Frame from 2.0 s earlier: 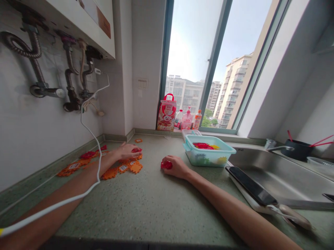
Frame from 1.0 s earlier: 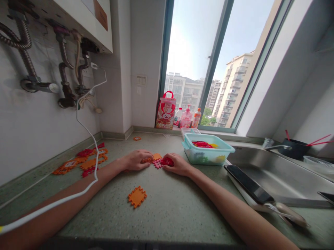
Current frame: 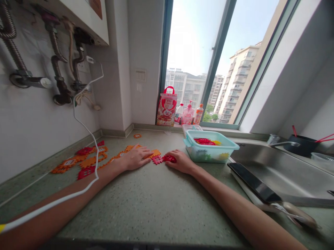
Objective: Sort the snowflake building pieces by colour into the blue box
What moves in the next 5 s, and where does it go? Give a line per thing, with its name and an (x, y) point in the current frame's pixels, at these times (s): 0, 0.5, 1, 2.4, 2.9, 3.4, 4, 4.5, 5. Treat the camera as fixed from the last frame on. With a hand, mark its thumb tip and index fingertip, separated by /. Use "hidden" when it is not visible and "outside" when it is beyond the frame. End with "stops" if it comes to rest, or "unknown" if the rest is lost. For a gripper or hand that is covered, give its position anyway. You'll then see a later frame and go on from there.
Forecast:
stack of red snowflake pieces: (169, 159) (171, 157) (165, 162) (168, 161) (210, 134) (202, 142) hidden hidden hidden
red snowflake piece: (157, 160) (157, 160) (156, 161) (165, 161) (184, 167) (182, 164) (179, 144) (208, 143) hidden
small bunch of red snowflake pieces: (84, 151) (84, 151) (84, 151) (86, 151) hidden hidden (103, 141) (103, 139) hidden
left hand: (151, 161)/(154, 155) (157, 162)/(154, 160) (149, 155)/(146, 155) (97, 146)/(91, 144) unknown
right hand: (166, 163)/(165, 159) (168, 161)/(166, 156) (160, 167)/(158, 163) (168, 165)/(164, 157) (206, 133)/(210, 129) (178, 165)/(178, 162) (180, 148)/(176, 141) (180, 147)/(177, 141) (170, 160)/(163, 152)

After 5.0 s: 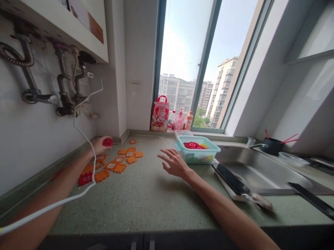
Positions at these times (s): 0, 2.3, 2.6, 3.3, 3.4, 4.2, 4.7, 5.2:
red snowflake piece: (86, 178) (86, 178) (86, 178) (131, 185) (143, 175) (158, 164) (163, 161) (189, 144)
small bunch of red snowflake pieces: hidden (153, 174) (152, 173) (158, 172) (160, 168) (188, 145) (191, 145) hidden
right hand: (164, 163)/(158, 156) (159, 178)/(153, 176) (156, 177)/(153, 176) (161, 176)/(155, 171) (163, 174)/(157, 170) (184, 144)/(184, 140) (166, 165)/(163, 161) (187, 143)/(186, 142)

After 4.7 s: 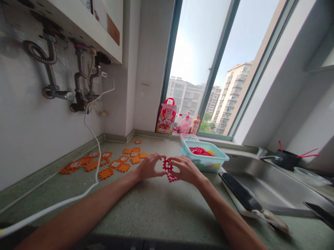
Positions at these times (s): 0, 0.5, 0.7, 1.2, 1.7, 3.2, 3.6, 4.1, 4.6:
red snowflake piece: (168, 165) (196, 150) (197, 150) hidden hidden hidden hidden hidden hidden
red snowflake piece: (173, 178) (173, 181) (169, 168) (180, 152) hidden hidden hidden hidden hidden
stack of orange snowflake pieces: hidden hidden hidden hidden hidden hidden (150, 156) (158, 164) (162, 166)
left hand: (167, 173)/(167, 158) (168, 177)/(168, 178) (166, 168)/(166, 167) (165, 165)/(162, 161) (163, 167)/(158, 158) (143, 153)/(140, 148) (149, 164)/(150, 155) (158, 175)/(161, 158) (154, 175)/(158, 163)
right hand: (170, 169)/(168, 164) (194, 148)/(193, 147) (174, 164)/(172, 160) (181, 157)/(180, 153) (187, 152)/(184, 152) (168, 165)/(165, 163) (162, 166)/(163, 158) (165, 165)/(163, 163) (159, 170)/(160, 161)

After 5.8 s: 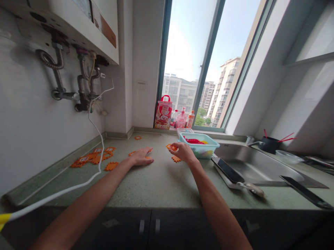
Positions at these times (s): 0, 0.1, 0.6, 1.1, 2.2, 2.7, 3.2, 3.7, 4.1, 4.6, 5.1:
stack of orange snowflake pieces: (173, 147) (175, 151) (168, 154) (195, 135) (191, 141) (191, 141) (191, 141) (191, 141) hidden hidden hidden
stack of orange snowflake pieces: hidden hidden hidden hidden (165, 152) (161, 158) (162, 156) (160, 156) (170, 148) (160, 157) (163, 150)
left hand: (153, 161)/(153, 149) (153, 161)/(154, 149) (153, 161)/(154, 149) (153, 161)/(153, 150) (146, 155)/(140, 157) (151, 156)/(145, 158) (150, 156)/(145, 158) (151, 155)/(146, 158) (151, 153)/(151, 157) (152, 152)/(152, 155) (149, 160)/(140, 164)
right hand: (170, 150)/(171, 148) (173, 154)/(174, 152) (168, 158)/(168, 154) (192, 138)/(195, 135) (167, 154)/(165, 150) (161, 161)/(159, 159) (164, 159)/(160, 153) (159, 161)/(157, 158) (168, 152)/(168, 149) (160, 160)/(158, 157) (164, 156)/(161, 151)

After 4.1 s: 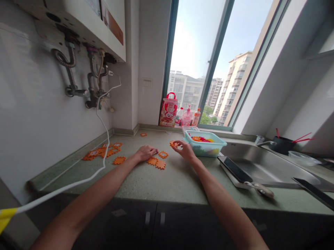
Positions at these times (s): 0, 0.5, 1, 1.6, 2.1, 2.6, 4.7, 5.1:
orange snowflake piece: (119, 160) (119, 160) (119, 160) (119, 160) (119, 160) (119, 160) (131, 157) (157, 157)
stack of orange snowflake pieces: (175, 145) (164, 153) (167, 147) (161, 158) (168, 147) (162, 148) (203, 134) (209, 138)
orange snowflake piece: (153, 161) (153, 161) (154, 157) (155, 157) (156, 152) (158, 152) hidden hidden
left hand: (156, 150)/(156, 153) (157, 148)/(156, 152) (154, 156)/(145, 160) (154, 155)/(146, 159) (154, 152)/(151, 157) (152, 152)/(155, 152) (131, 156)/(132, 148) (156, 158)/(158, 150)
right hand: (172, 149)/(172, 146) (164, 157)/(163, 153) (169, 153)/(165, 148) (160, 163)/(160, 158) (167, 152)/(167, 148) (160, 152)/(160, 148) (202, 135)/(206, 131) (176, 142)/(172, 137)

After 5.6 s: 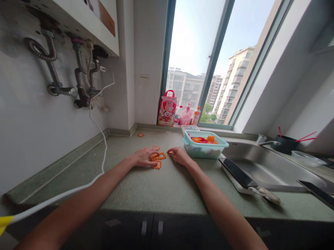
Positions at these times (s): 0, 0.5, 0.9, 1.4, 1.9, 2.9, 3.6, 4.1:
stack of orange snowflake pieces: (158, 157) (160, 156) (171, 148) (170, 152) (165, 152) (165, 152) (173, 145) (196, 138)
left hand: (157, 165)/(160, 155) (155, 165)/(156, 158) (157, 165)/(161, 155) (150, 159)/(148, 143) (154, 150)/(151, 142) (148, 144)/(146, 141) (140, 140)/(143, 140) (143, 138)/(143, 137)
right hand: (170, 153)/(167, 153) (161, 160)/(159, 157) (169, 152)/(169, 149) (169, 156)/(168, 153) (163, 155)/(164, 152) (163, 156)/(164, 151) (171, 148)/(172, 143) (189, 135)/(192, 133)

